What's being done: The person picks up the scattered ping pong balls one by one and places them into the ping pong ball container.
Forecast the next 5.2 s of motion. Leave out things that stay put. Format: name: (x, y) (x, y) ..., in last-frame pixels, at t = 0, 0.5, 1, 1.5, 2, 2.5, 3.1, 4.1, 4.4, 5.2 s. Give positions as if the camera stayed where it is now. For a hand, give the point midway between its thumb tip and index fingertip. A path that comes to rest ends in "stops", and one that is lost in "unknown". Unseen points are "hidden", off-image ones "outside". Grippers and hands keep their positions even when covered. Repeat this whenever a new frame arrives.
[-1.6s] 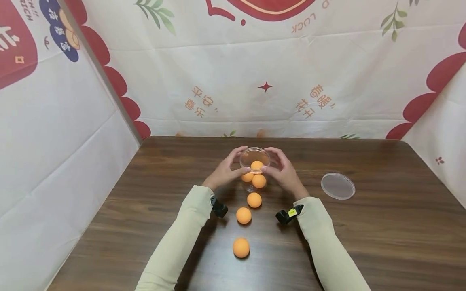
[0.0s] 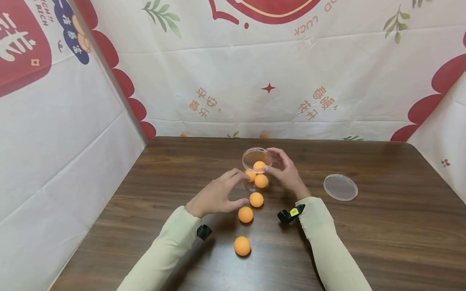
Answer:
orange ping pong ball: (245, 214) (245, 214) (246, 216) (246, 216) (246, 212) (245, 201) (246, 179) (253, 157) stops
left hand: (257, 191) (261, 210) (262, 220) (261, 220) (260, 215) (259, 202) (259, 180) (266, 156) stops

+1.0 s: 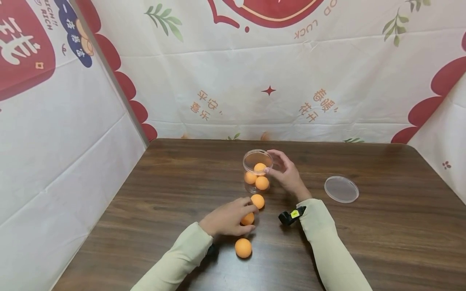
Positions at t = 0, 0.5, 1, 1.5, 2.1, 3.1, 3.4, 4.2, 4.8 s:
orange ping pong ball: (247, 217) (247, 218) (246, 213) (246, 202) (247, 180) (254, 158) (255, 157) (257, 158) (256, 169)
left hand: (263, 222) (262, 222) (260, 217) (260, 204) (260, 181) (267, 158) stops

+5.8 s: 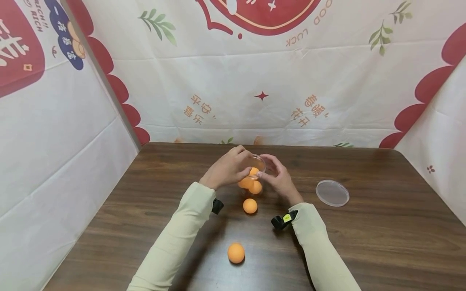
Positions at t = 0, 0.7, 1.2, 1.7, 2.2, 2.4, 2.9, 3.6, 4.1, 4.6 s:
orange ping pong ball: (250, 206) (250, 206) (250, 206) (250, 206) (250, 206) (251, 206) (250, 208) (248, 208) (248, 204) (248, 197)
left hand: (259, 164) (257, 172) (252, 182) (258, 194) (265, 202) (266, 207) (264, 214) (259, 211) (259, 209) (259, 199)

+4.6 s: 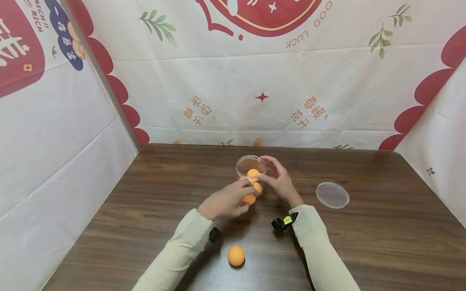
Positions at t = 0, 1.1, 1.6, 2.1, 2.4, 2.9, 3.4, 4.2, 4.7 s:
orange ping pong ball: (249, 198) (247, 176) (248, 167) (247, 167) (248, 167) (247, 166) (251, 167) (245, 169) (245, 169)
left hand: (260, 201) (259, 178) (261, 168) (260, 167) (260, 167) (260, 166) (260, 167) (258, 169) (253, 181)

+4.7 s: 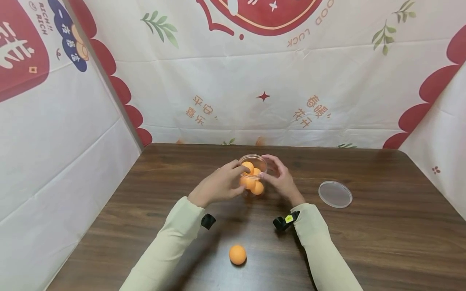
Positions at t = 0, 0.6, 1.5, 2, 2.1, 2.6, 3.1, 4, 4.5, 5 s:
orange ping pong ball: (237, 255) (237, 255) (238, 253) (239, 253) (238, 249) (236, 232) (235, 215) (236, 189) (241, 171) (248, 164)
left hand: (254, 180) (255, 212) (256, 258) (252, 258) (252, 254) (248, 236) (247, 218) (249, 190) (253, 173) (260, 164)

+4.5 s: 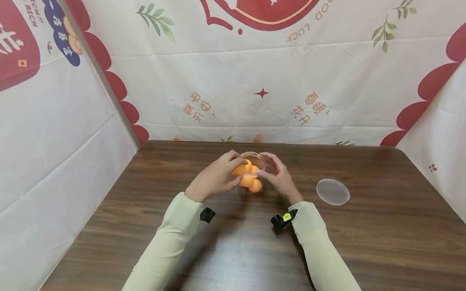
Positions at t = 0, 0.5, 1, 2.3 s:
orange ping pong ball: (240, 169) (246, 162) (247, 163) (246, 166)
left hand: (251, 171) (259, 162) stops

